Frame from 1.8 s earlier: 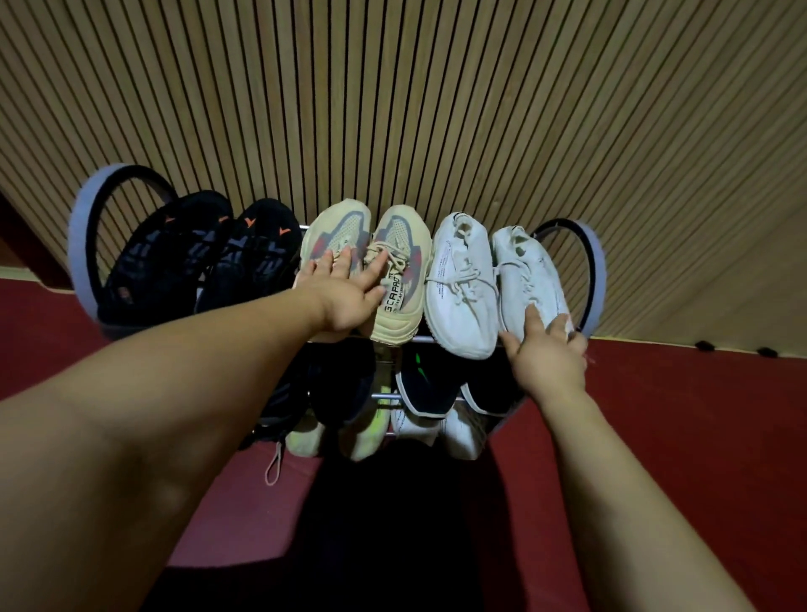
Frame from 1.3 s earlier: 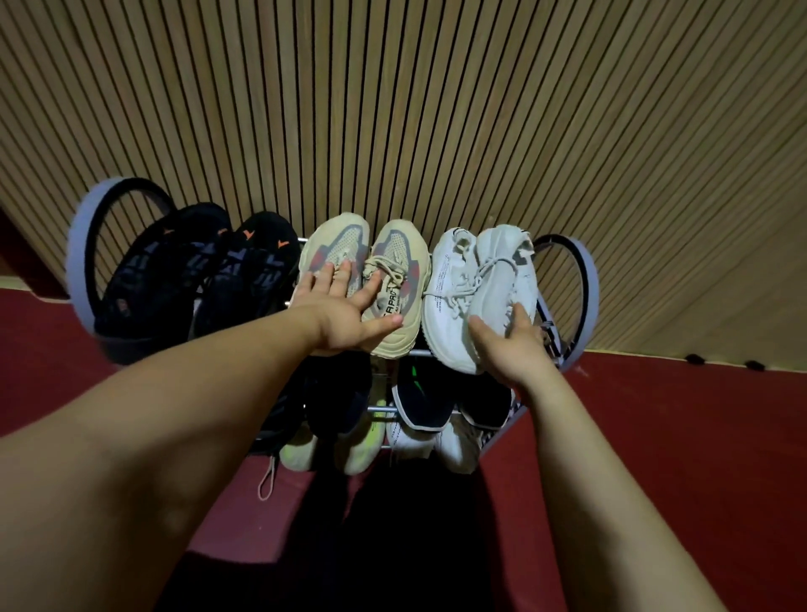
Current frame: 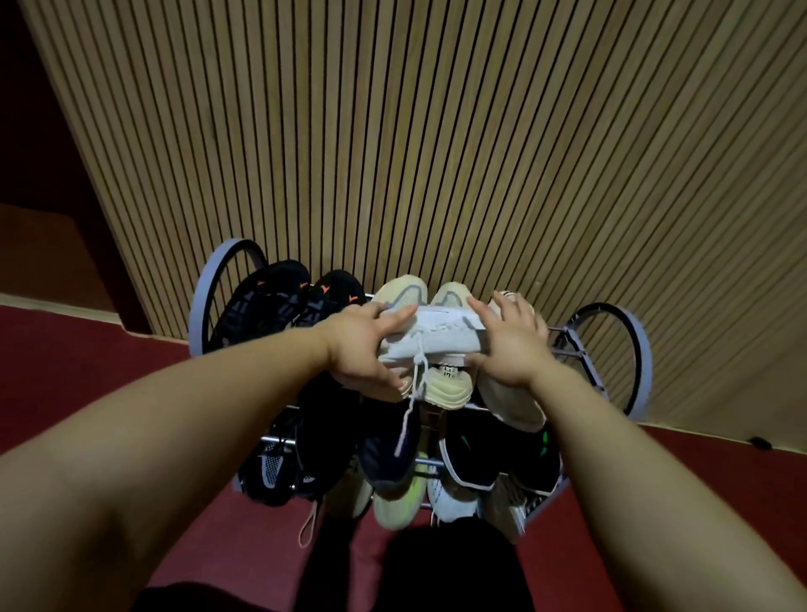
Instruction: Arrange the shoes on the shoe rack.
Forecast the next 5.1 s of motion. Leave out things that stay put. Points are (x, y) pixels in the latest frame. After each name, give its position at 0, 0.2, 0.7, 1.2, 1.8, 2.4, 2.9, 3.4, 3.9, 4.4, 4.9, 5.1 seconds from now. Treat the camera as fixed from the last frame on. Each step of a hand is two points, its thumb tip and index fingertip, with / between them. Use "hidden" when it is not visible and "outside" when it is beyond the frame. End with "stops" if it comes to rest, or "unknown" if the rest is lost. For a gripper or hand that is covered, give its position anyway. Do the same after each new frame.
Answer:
white knit sneaker: (435, 334) (444, 328) (421, 318) (421, 321) (420, 312) (423, 311) (424, 311) (426, 311) (426, 311) (494, 329) (521, 341) (523, 346)
white knit sneaker: (511, 379) (516, 346) (521, 345) (537, 367) (551, 339) (504, 363) (513, 350) (541, 354) (576, 354) (588, 359) (603, 364) (602, 365)
left hand: (405, 379)/(413, 297) (419, 354)/(405, 287) (440, 371)/(420, 299) (458, 360)/(440, 294) (446, 340)/(439, 308) (462, 363)/(437, 303) (448, 339)/(435, 305) (449, 344)/(438, 305) (446, 350)/(434, 308) (529, 361)/(510, 296) (562, 387)/(536, 338) (569, 405)/(539, 343)
right hand: (460, 356)/(467, 290) (469, 378)/(511, 332) (499, 394)/(537, 351) (529, 415)/(567, 363) (532, 354)/(573, 294) (530, 374)/(496, 330) (463, 354)/(506, 351) (543, 415)/(553, 381) (557, 394)/(573, 375) (554, 396)/(578, 372) (555, 418)/(589, 378) (556, 412)/(589, 377)

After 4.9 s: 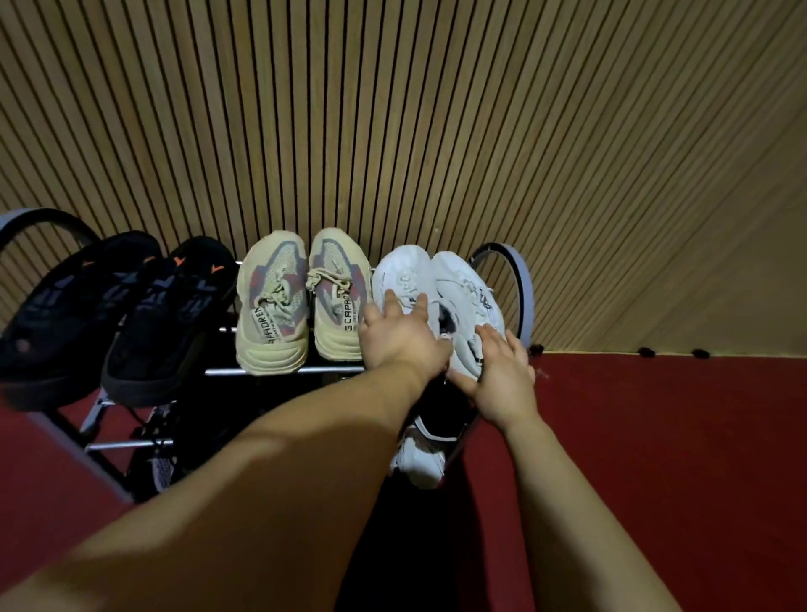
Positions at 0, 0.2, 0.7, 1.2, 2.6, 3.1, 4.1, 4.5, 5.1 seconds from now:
white knit sneaker: (405, 293) (407, 297) (404, 312) (405, 301) (406, 310) (406, 311) (406, 319) stops
white knit sneaker: (469, 307) (469, 307) (465, 305) (466, 300) (463, 299) (460, 301) (452, 300) (445, 317) (445, 317)
black sneaker with red heel tab: (287, 424) (287, 424) (287, 424) (287, 424) (287, 424) (287, 424) (287, 424) (287, 424) (285, 401)
left hand: (448, 335)/(421, 288) (454, 352)/(426, 293) (399, 359)/(368, 293) (428, 385)/(422, 303) (429, 386)/(422, 309) (429, 386)/(416, 314) (388, 379)/(395, 310) (215, 493)/(223, 414) (200, 474)/(204, 416)
right hand: (449, 366)/(480, 321) (449, 360)/(480, 320) (450, 341)/(481, 318) (462, 338)/(477, 325) (457, 352)/(469, 332) (453, 318)/(468, 310) (442, 313)/(440, 296) (305, 417)/(297, 372) (265, 444)/(326, 394)

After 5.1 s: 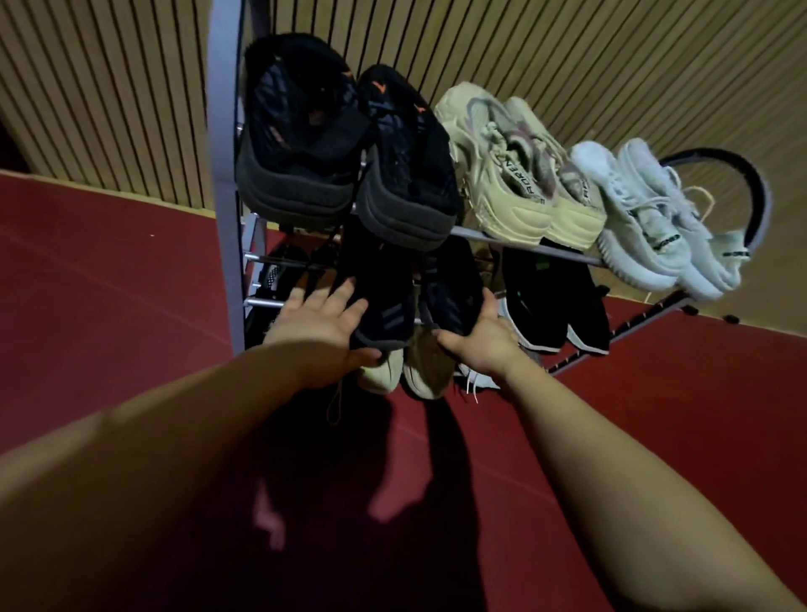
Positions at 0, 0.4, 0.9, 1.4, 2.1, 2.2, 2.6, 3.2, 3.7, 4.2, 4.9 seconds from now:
black sneaker with red heel tab: (450, 288) (457, 298) (500, 324) (447, 363) (303, 304) (296, 295) (309, 278) (306, 275) (328, 261) stops
black sneaker with red heel tab: (378, 288) (378, 288) (378, 288) (378, 288) (375, 277) (375, 279) (431, 309) (422, 288) (458, 306) (448, 370) (397, 345)
left hand: (379, 348)/(366, 289) (382, 345)/(368, 286) (412, 348)/(384, 259) (390, 403)/(438, 291) (299, 353)/(264, 258) (304, 345)/(262, 255) (326, 323)/(280, 251) (334, 303)/(291, 270) (350, 280)/(312, 256) (416, 324)/(386, 263) (380, 346)/(340, 244)
right hand: (432, 329)/(487, 287) (431, 354)/(488, 295) (512, 395)/(556, 307) (482, 422)/(488, 311) (354, 322)/(398, 276) (339, 325)/(403, 280) (435, 378)/(465, 294) (403, 316)/(452, 276) (468, 359)/(500, 273) (486, 419)/(467, 325) (445, 384)/(419, 303)

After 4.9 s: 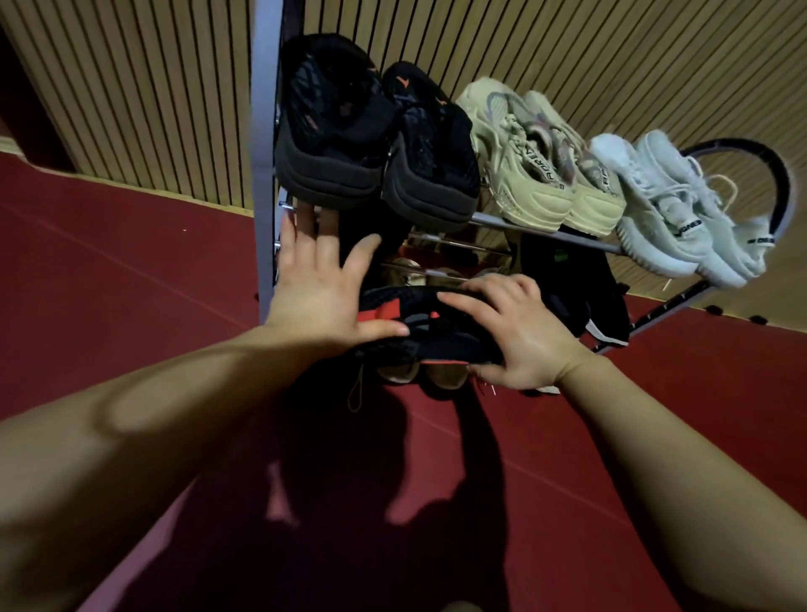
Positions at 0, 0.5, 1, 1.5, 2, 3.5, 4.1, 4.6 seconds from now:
black sneaker with red heel tab: (359, 246) (357, 247) (358, 256) (363, 272) (370, 281) (344, 280) (342, 269) (340, 268)
black sneaker with red heel tab: (422, 326) (417, 298) (429, 290) (436, 280) (441, 284) (418, 287) (418, 274) (418, 274)
left hand: (405, 328)/(367, 232) (369, 332)/(378, 248) (351, 326)/(347, 253) (370, 352)/(341, 250) (382, 356)/(334, 260) (322, 322)/(314, 262) (333, 277)/(299, 254) (445, 323)/(447, 271)
right hand: (467, 369)/(442, 290) (445, 312)/(424, 259) (405, 305)/(419, 283) (393, 321)/(449, 273) (428, 344)/(472, 270) (428, 329)/(439, 271) (462, 280)/(464, 271) (517, 308)/(539, 290)

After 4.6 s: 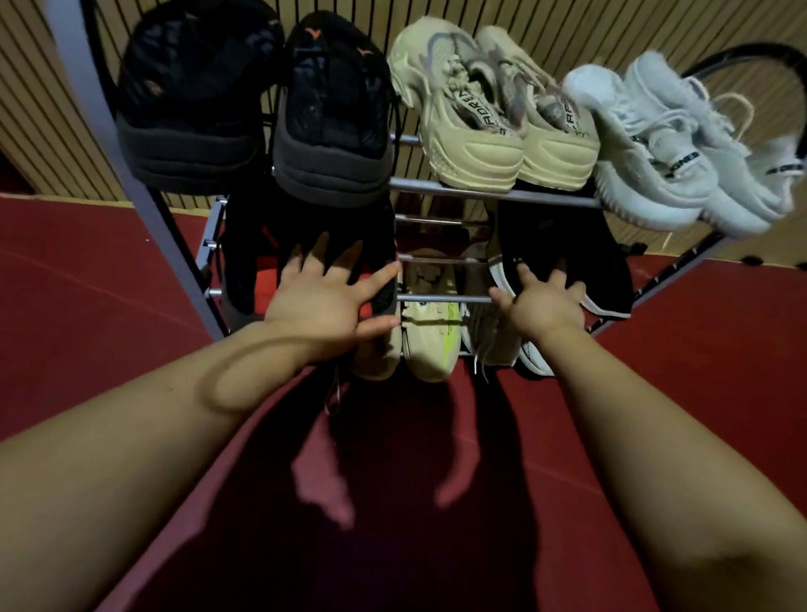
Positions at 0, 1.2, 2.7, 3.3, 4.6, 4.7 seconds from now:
black sneaker with green stripes and white sole: (530, 246) (499, 292) (451, 246) (474, 259) (465, 259) (466, 260)
black sneaker with green stripes and white sole: (600, 262) (600, 262) (566, 264) (591, 272) (346, 229) (337, 233)
left hand: (397, 314)/(399, 253) (402, 317)/(373, 210) (487, 281)/(449, 229) (494, 314)/(474, 245) (354, 266)/(303, 219) (358, 262)/(302, 210)
right hand: (494, 286)/(522, 263) (503, 334)/(515, 238) (550, 310)/(557, 285) (564, 285)/(624, 273) (445, 309)/(490, 245) (421, 301)/(477, 244)

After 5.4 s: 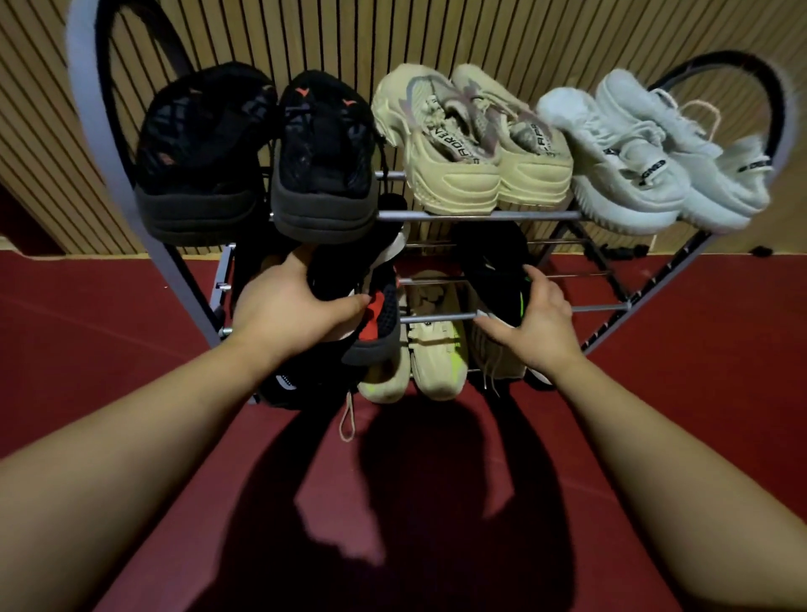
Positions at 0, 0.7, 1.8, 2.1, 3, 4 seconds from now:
black sneaker with green stripes and white sole: (498, 278) (567, 274) (574, 262) stops
black sneaker with green stripes and white sole: (353, 265) (465, 260) (508, 263) stops
black sneaker with white mesh pattern: hidden hidden hidden hidden (367, 414) (434, 518)
black sneaker with white mesh pattern: hidden hidden hidden hidden (275, 354) (269, 370)
left hand: (367, 291)/(326, 246) (502, 277)/(448, 255) (416, 456)/(441, 392) (312, 423)/(303, 357) (314, 439)/(316, 398) (303, 439)/(312, 385)
right hand: (477, 317)/(525, 265) (555, 315)/(606, 265) (553, 377)/(598, 363) (403, 430)/(431, 381) (379, 477)/(431, 412) (427, 518)/(394, 470)

